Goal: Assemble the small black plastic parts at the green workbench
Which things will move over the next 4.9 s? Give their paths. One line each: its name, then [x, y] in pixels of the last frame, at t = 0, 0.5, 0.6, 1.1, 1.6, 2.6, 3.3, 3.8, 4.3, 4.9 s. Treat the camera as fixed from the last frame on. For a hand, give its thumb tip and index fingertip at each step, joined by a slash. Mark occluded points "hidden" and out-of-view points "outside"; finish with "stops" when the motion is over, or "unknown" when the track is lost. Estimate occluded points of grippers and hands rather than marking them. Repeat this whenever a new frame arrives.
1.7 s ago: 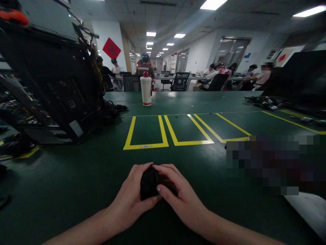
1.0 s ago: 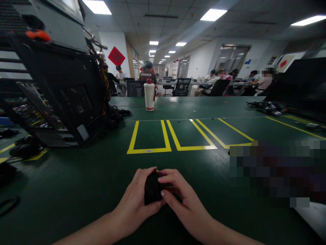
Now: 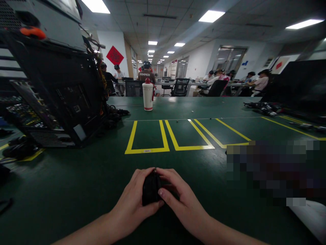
black plastic housing assembly: [150, 189] [150, 188] [150, 188] [150, 188] [152, 190] [151, 214] [150, 215] [149, 217] stops
left hand: [159, 199]/[157, 171] [155, 200]/[156, 170] [157, 199]/[156, 170] [157, 199]/[156, 170] [158, 202]/[155, 167] [160, 231]/[155, 189] [161, 234]/[156, 192] [160, 232]/[155, 193] [158, 230]/[155, 192] [157, 227]/[154, 191]
right hand: [162, 191]/[155, 171] [163, 197]/[155, 181] [163, 195]/[155, 181] [162, 196]/[156, 178] [162, 199]/[155, 180] [162, 220]/[154, 201] [162, 220]/[156, 201] [164, 234]/[154, 219] outside/[154, 233] outside/[145, 227]

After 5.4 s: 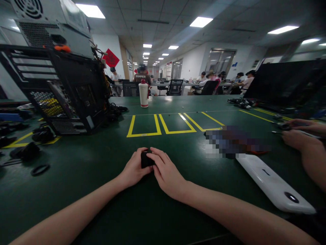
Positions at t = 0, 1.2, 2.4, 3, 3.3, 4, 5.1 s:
right hand: [156, 167]/[146, 155] [154, 167]/[147, 153] [154, 161]/[150, 152] [155, 164]/[149, 152] [154, 160]/[150, 155] [154, 159]/[150, 150] [154, 161]/[150, 156]

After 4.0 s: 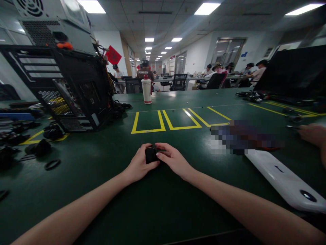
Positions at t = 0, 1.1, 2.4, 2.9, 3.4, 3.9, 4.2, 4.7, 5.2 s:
right hand: [158, 154]/[154, 146] [159, 157]/[155, 152] [159, 158]/[154, 149] [159, 156]/[155, 151] [159, 161]/[154, 150] [159, 161]/[154, 149] [160, 158]/[156, 153] stops

